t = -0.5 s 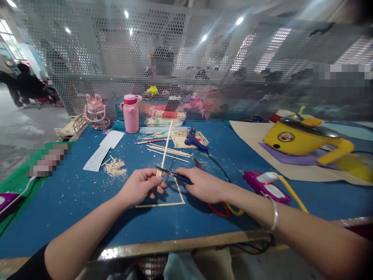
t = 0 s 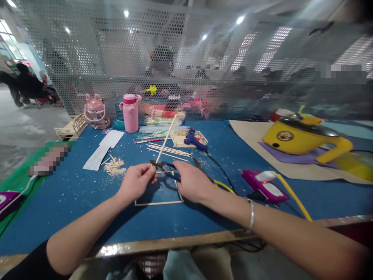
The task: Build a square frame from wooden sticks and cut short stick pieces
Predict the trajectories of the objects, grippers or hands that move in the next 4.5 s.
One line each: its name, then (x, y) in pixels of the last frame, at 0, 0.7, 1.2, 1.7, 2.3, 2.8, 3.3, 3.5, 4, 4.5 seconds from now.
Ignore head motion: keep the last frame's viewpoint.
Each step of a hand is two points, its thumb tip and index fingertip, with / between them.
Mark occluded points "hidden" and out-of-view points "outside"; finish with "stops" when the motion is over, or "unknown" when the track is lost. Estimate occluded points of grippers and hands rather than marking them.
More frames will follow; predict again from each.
blue-handled cutting pliers: (169, 170) (172, 172) (172, 172) (168, 171) (161, 169) (168, 167) (169, 175) (174, 174) (187, 158) (197, 161)
long wooden stick: (166, 139) (163, 145) (168, 143) (164, 143) (158, 140) (156, 143) (149, 151) (148, 148) (145, 148) (162, 155)
bunch of short stick pieces: (153, 166) (155, 167) (155, 168) (152, 168) (144, 162) (137, 157) (148, 163) (150, 162) (146, 161) (156, 172)
left hand: (159, 167)/(158, 176) (162, 168)/(160, 175) (162, 168)/(161, 176) (158, 166)/(161, 175) (150, 162)/(147, 176) (146, 156)/(144, 163) (155, 165)/(156, 168) (155, 162)/(156, 166) (151, 163)/(153, 164) (166, 173)/(164, 178)
right hand: (177, 179)/(172, 172) (180, 183)/(175, 184) (178, 181)/(172, 178) (174, 180)/(170, 178) (170, 175)/(165, 169) (182, 178)/(172, 176) (185, 183)/(174, 186) (191, 184)/(174, 180) (187, 166)/(195, 158) (158, 166)/(158, 168)

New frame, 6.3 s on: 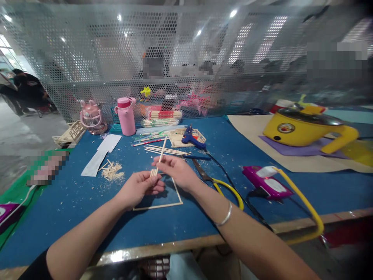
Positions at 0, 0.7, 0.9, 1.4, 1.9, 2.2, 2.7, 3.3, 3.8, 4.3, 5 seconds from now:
blue-handled cutting pliers: (194, 160) (194, 160) (186, 161) (161, 152) (150, 158) (167, 148) (165, 167) (161, 170) (152, 173) (154, 174) (152, 168)
long wooden stick: (161, 156) (154, 153) (155, 153) (153, 154) (163, 160) (148, 148) (150, 149) (150, 149) (154, 152) (153, 150) (148, 151)
bunch of short stick pieces: (153, 173) (147, 171) (148, 172) (144, 171) (150, 177) (142, 166) (144, 166) (143, 167) (145, 170) (142, 170) (138, 171)
left hand: (162, 176)/(161, 180) (156, 171)/(158, 174) (157, 172)/(158, 176) (154, 173)/(157, 175) (157, 178)/(162, 184) (153, 168)/(155, 171) (152, 168)/(154, 169) (152, 169)/(154, 169) (154, 171)/(156, 172) (153, 170)/(152, 177) (150, 165)/(149, 175)
right hand: (158, 163)/(156, 161) (194, 177)/(197, 178) (194, 163)/(194, 165) (177, 158)/(182, 171) (165, 179)/(154, 160) (181, 173)/(163, 153) (190, 178)/(164, 164) (190, 179)/(164, 167) (186, 182)/(158, 175) (177, 183)/(155, 174) (168, 181)/(150, 168)

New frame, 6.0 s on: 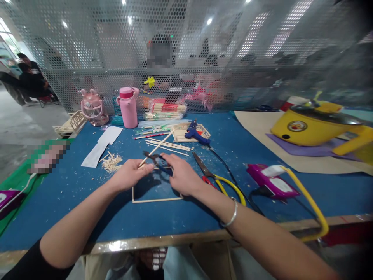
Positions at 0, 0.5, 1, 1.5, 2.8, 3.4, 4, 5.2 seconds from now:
blue-handled cutting pliers: (160, 161) (169, 151) (162, 161) (160, 162) (176, 152) (201, 155) (205, 153) (205, 153)
long wooden stick: (157, 148) (165, 140) (160, 146) (159, 147) (175, 147) stops
left hand: (151, 163)/(141, 175) (149, 160)/(143, 162) (155, 160)/(156, 169) (152, 159)/(147, 174) (126, 149)/(132, 154) (137, 160)/(140, 158) (133, 160)/(135, 163) unknown
right hand: (172, 174)/(158, 155) (179, 166)/(167, 148) (175, 175)/(159, 156) (173, 173)/(160, 157) (189, 161)/(176, 141) (201, 156)/(209, 154) (164, 156)/(164, 154) (158, 164)/(156, 166)

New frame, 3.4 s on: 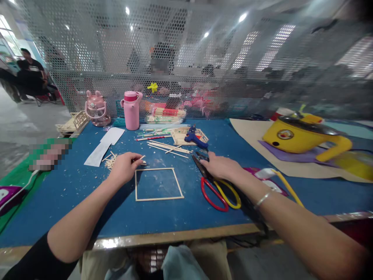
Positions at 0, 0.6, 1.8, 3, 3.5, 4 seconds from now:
long white paper strip: (98, 153) (98, 153) hidden (157, 153) stops
right hand: (201, 159)/(208, 157) (166, 158)/(166, 155) (160, 165)/(158, 167) (159, 165)/(157, 166) (161, 164)/(158, 165) (159, 161)/(158, 160)

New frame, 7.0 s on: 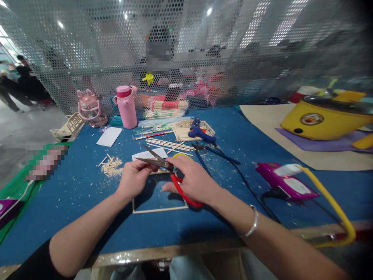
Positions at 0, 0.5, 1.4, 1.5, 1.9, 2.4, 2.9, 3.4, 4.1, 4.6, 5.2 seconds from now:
short wooden stick piece: (150, 166) (151, 163) (150, 167) (150, 166) (150, 166) (158, 167) (151, 160) (145, 167) (145, 172) stops
red and yellow scissors: (171, 170) (171, 168) (171, 170) (171, 170) (172, 170) (171, 153) (168, 158) (168, 169) stops
left hand: (155, 165)/(160, 165) (154, 163)/(159, 164) (152, 166)/(159, 165) (152, 166)/(159, 166) (155, 164)/(159, 167) (157, 165)/(161, 162) (153, 159)/(154, 164) (150, 165)/(153, 165) (147, 170)/(155, 171) (149, 168)/(152, 176) (147, 169)/(153, 175)
right hand: (160, 189)/(163, 166) (161, 187)/(163, 164) (161, 194)/(163, 164) (161, 191)/(163, 165) (161, 183)/(165, 169) (158, 159)/(160, 153) (154, 168)/(157, 157) (159, 191)/(156, 164) (157, 197)/(156, 167) (156, 190)/(157, 174) (159, 203)/(156, 166)

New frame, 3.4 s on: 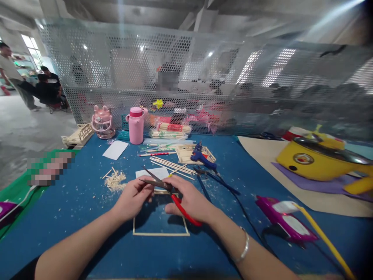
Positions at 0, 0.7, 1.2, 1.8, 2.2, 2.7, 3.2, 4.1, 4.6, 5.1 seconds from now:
red and yellow scissors: (172, 191) (171, 194) (170, 194) (170, 193) (169, 194) (171, 194) (172, 195) (171, 193) (177, 183) (172, 189)
left hand: (156, 185)/(158, 185) (152, 190)/(160, 192) (154, 188)/(156, 196) (152, 188)/(157, 195) (153, 188)/(159, 191) (152, 190)/(158, 199) (153, 186)/(156, 197) (152, 189)/(157, 199) (157, 182)/(155, 183) (162, 188)/(156, 190)
right hand: (162, 213)/(160, 184) (162, 220)/(161, 188) (161, 212)/(161, 195) (163, 226)/(160, 186) (160, 229)/(160, 188) (158, 229)/(161, 189) (161, 223)/(160, 192) (159, 225)/(162, 188) (165, 187)/(168, 180) (159, 198)/(160, 188)

